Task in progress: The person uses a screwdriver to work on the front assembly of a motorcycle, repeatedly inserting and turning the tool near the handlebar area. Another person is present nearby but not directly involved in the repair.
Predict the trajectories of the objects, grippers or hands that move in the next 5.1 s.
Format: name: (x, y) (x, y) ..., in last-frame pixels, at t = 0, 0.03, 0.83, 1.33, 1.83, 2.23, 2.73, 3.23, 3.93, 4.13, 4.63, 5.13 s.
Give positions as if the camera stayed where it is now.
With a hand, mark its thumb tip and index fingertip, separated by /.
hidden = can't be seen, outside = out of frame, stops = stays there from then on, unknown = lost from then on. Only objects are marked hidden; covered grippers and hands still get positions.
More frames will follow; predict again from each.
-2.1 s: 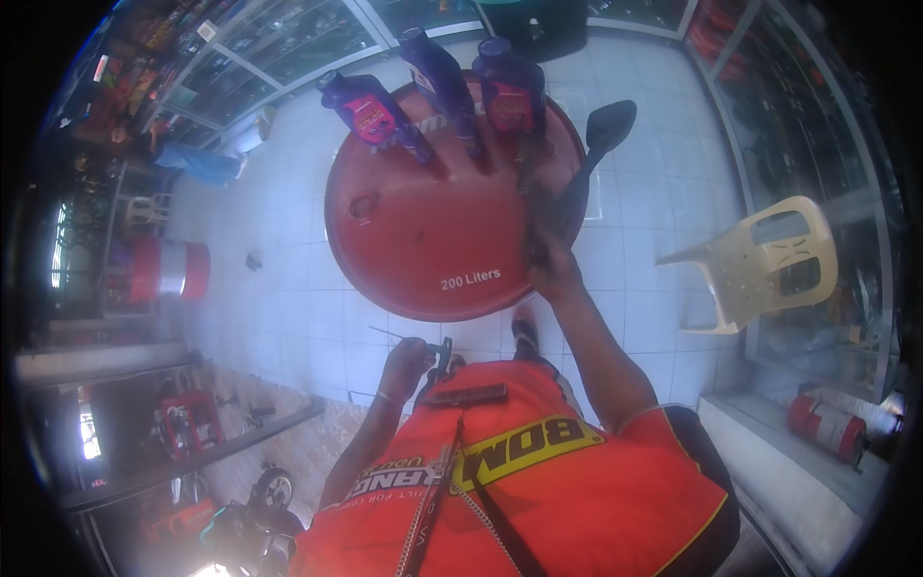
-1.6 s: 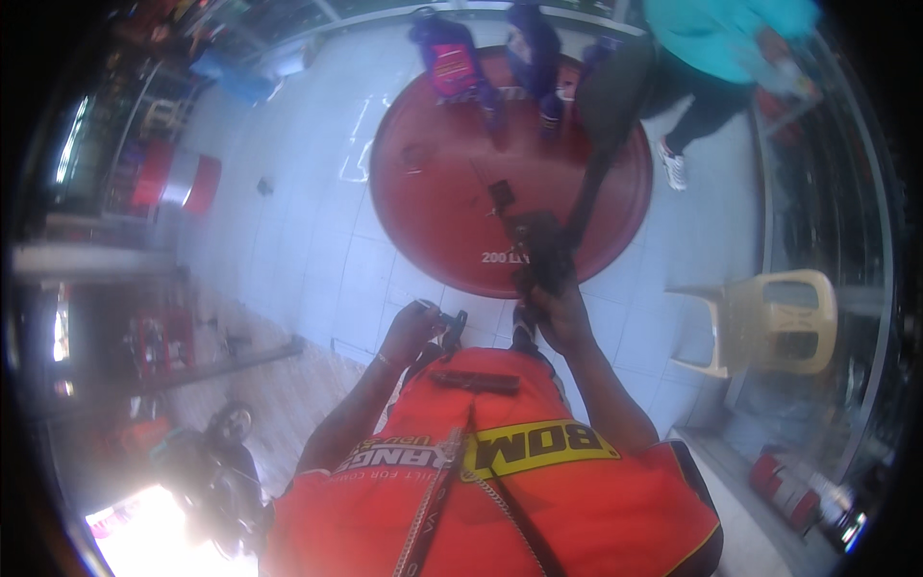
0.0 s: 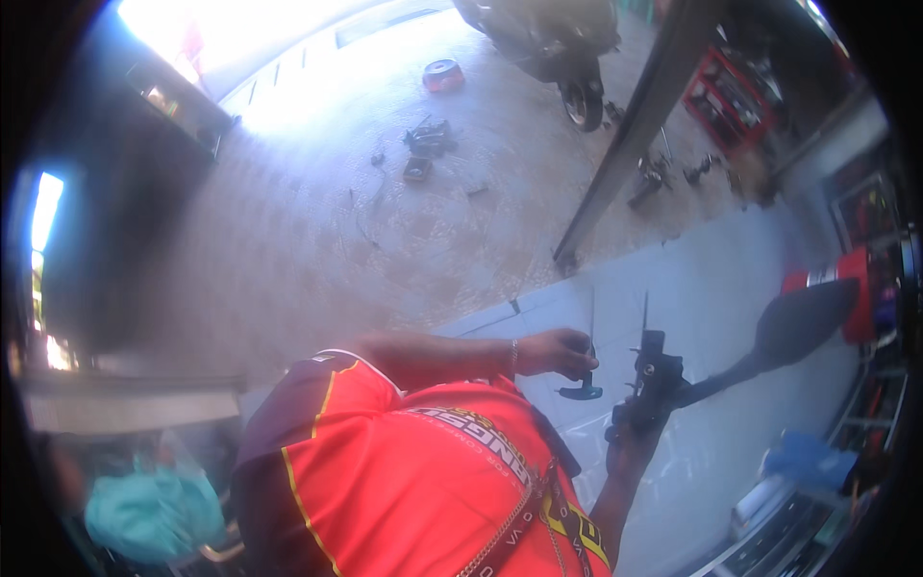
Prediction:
black side mirror with mounting bracket: (707, 388) (713, 384) (773, 166) (770, 102) (693, 38) (662, 7) outside outside outside outside outside outside
teal T-handle screwdriver: (590, 355) (594, 352) (705, 185) (727, 147) (659, 102) (627, 89) (624, 49) (611, 29) (596, 6) (599, 2) outside outside
left hand: (592, 365)/(584, 366) (599, 361)/(591, 363) (708, 180)/(703, 185) (726, 139)/(724, 144) (663, 99)/(662, 103) (632, 84)/(631, 90) (619, 43)/(619, 49) (614, 16)/(614, 21) (596, 5)/(595, 7) outside/(597, 3) outside outside
right hand: (617, 424)/(659, 390) (627, 419)/(668, 383) (765, 185)/(762, 174) (768, 124)/(760, 113) (692, 58)/(686, 53) (664, 29)/(656, 26) (647, 3)/outside outside outside outside outside outside

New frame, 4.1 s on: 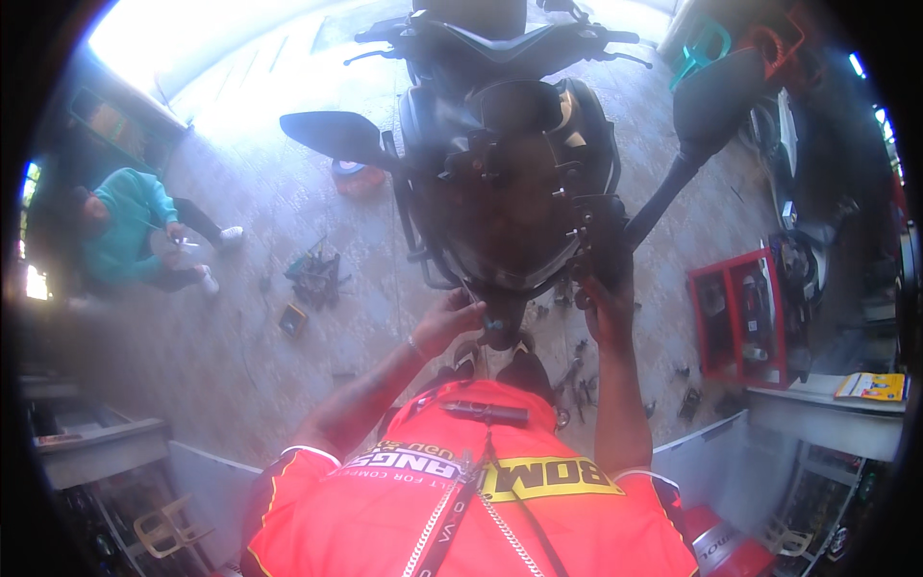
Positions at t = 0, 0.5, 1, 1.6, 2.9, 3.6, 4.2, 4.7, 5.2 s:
black side mirror with mounting bracket: (645, 222) (712, 189) (729, 173) (749, 232) (744, 235) (728, 219) (736, 228) (712, 187) (707, 175)
teal T-handle screwdriver: (483, 307) (594, 253) (680, 217) hidden hidden hidden hidden hidden hidden
left hand: (482, 303)/(485, 299) (603, 257)/(599, 254) (681, 204)/(680, 201) (723, 267)/(705, 243) (703, 277)/(694, 251) (696, 272)/(688, 245) (685, 280)/(681, 267) (679, 221)/(666, 207) (671, 203)/(659, 193)
right hand: (586, 273)/(611, 239) (676, 244)/(681, 208) (694, 229)/(697, 188) (713, 282)/(704, 224) (721, 322)/(703, 237) (713, 279)/(699, 235) (698, 256)/(700, 224) (691, 212)/(705, 201) (669, 188)/(670, 176)

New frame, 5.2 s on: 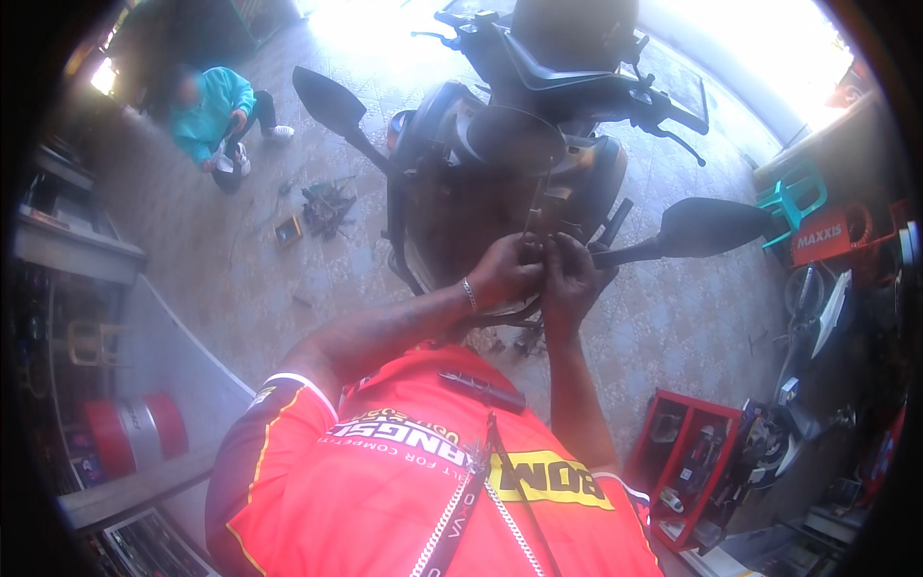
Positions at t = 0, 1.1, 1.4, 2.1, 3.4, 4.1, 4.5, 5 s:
black side mirror with mounting bracket: (620, 255) (588, 242) (589, 242) (593, 236) (563, 223) (541, 244) (549, 247) (551, 247)
left hand: (550, 267)/(548, 251) (531, 252)/(527, 237) (531, 254)/(526, 240) (534, 244)/(527, 233) (499, 240)/(494, 230) (475, 254)/(472, 250) stops
right hand: (548, 246)/(559, 234) (536, 231)/(538, 225) (537, 231)/(539, 224) (536, 223)/(540, 219) (504, 213)/(506, 213) (483, 232)/(490, 233) (485, 229)/(496, 226) (487, 234)/(491, 233)

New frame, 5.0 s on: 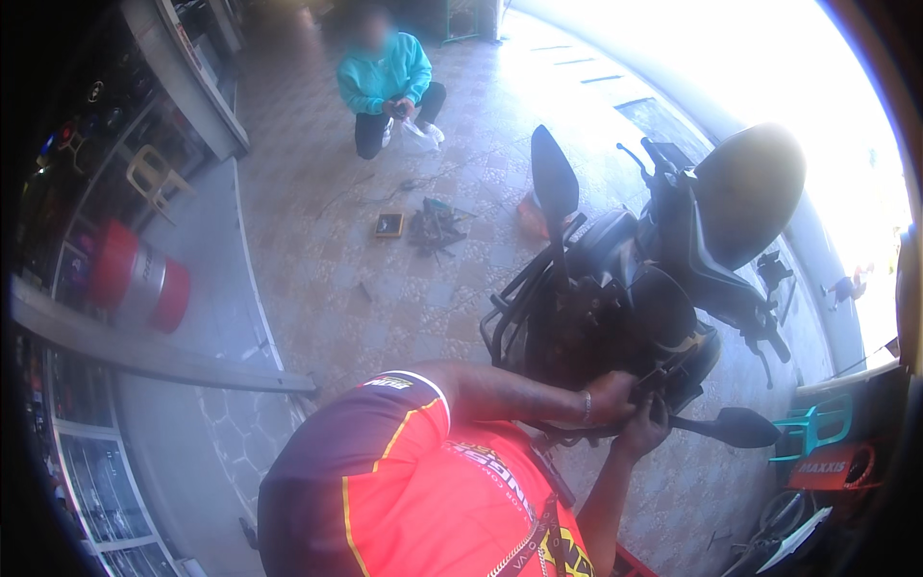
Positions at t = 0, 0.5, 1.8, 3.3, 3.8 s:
black side mirror with mounting bracket: (684, 424) (688, 424) (696, 403) (670, 391) (667, 391)
left hand: (644, 406)/(636, 396) (646, 407)/(639, 398) (663, 393)/(659, 383) (639, 394)/(633, 385) (638, 397)/(634, 387)
right hand: (649, 393)/(648, 391) (650, 392)/(649, 389) (666, 378)/(680, 381) (649, 378)/(657, 373) (651, 382)/(658, 375)

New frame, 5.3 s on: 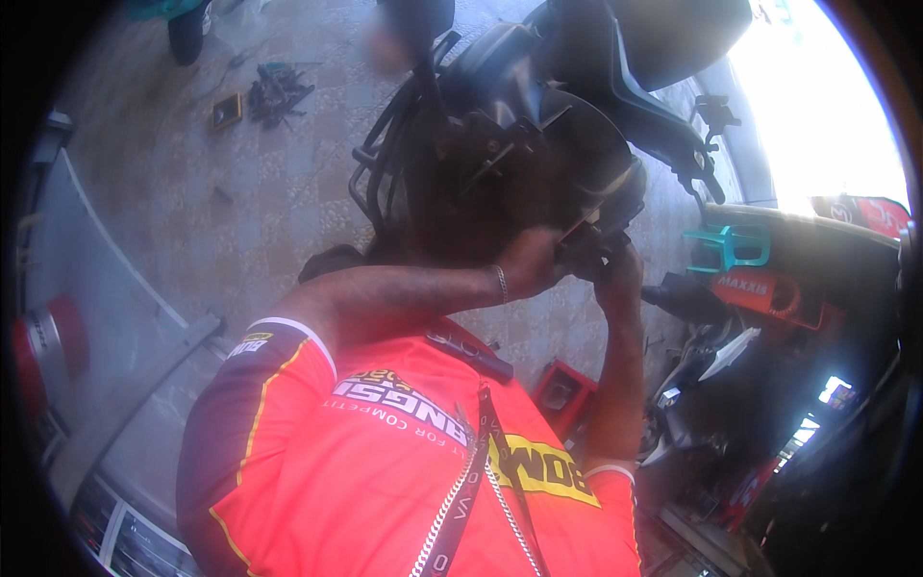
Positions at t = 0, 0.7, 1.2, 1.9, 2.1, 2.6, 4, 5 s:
black side mirror with mounting bracket: (617, 263) (597, 232) (591, 230) (596, 222) (591, 221) (598, 234) (616, 263) (641, 262)
left hand: (574, 270)/(565, 251) (547, 246)/(547, 227) (544, 244)/(548, 217) (552, 242)/(546, 226) (553, 240)/(544, 225) (553, 245)/(546, 230) (589, 250)/(573, 235) (607, 249)/(591, 232)
right hand: (589, 246)/(592, 237) (571, 232)/(581, 218) (572, 229)/(582, 217) (572, 227)/(581, 215) (566, 219)/(576, 210) (568, 239)/(572, 233) (522, 278)/(538, 268) (520, 302)/(531, 294)

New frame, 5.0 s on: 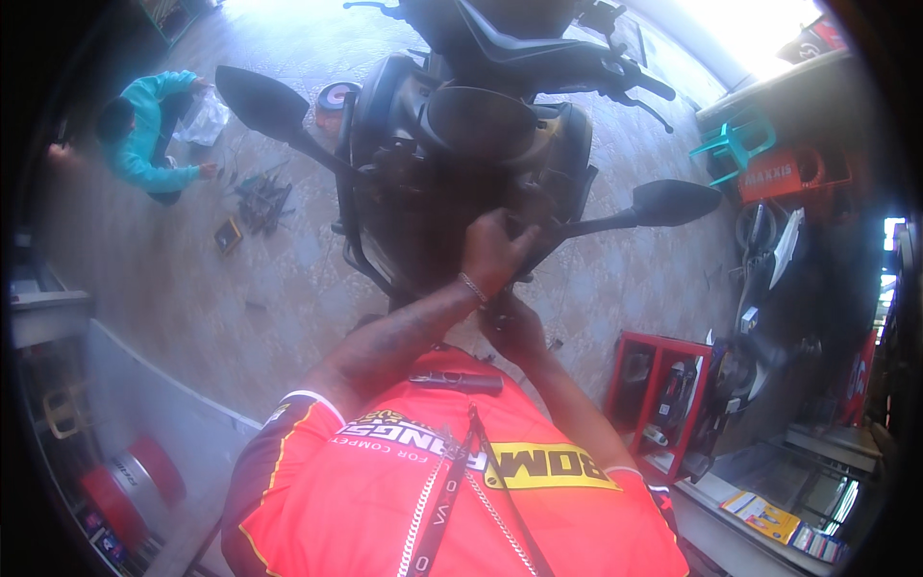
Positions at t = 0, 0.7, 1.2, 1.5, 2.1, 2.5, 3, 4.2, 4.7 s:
black side mirror with mounting bracket: (584, 226) (593, 228) (606, 229) (604, 230) (605, 229) (616, 228) (606, 236) (577, 245) (547, 269)
teal T-handle screwdriver: (498, 306) (593, 288) (600, 274) (592, 276) (575, 260) (596, 251) (599, 268) (554, 294) (501, 339)
left hand: (536, 232)/(518, 223) (543, 226)/(530, 220) (557, 229)/(542, 221) (555, 231)/(543, 224) (553, 229)/(538, 224) (559, 233)/(542, 223) (555, 235)/(540, 226) (527, 243)/(503, 235) (496, 263)/(481, 257)
right hand: (483, 319)/(494, 307) (595, 314)/(597, 297) (601, 291)/(603, 277) (590, 296)/(597, 279) (565, 275)/(581, 268) (612, 252)/(610, 228) (579, 289)/(613, 271) (554, 334)/(553, 298) (530, 368)/(580, 295)

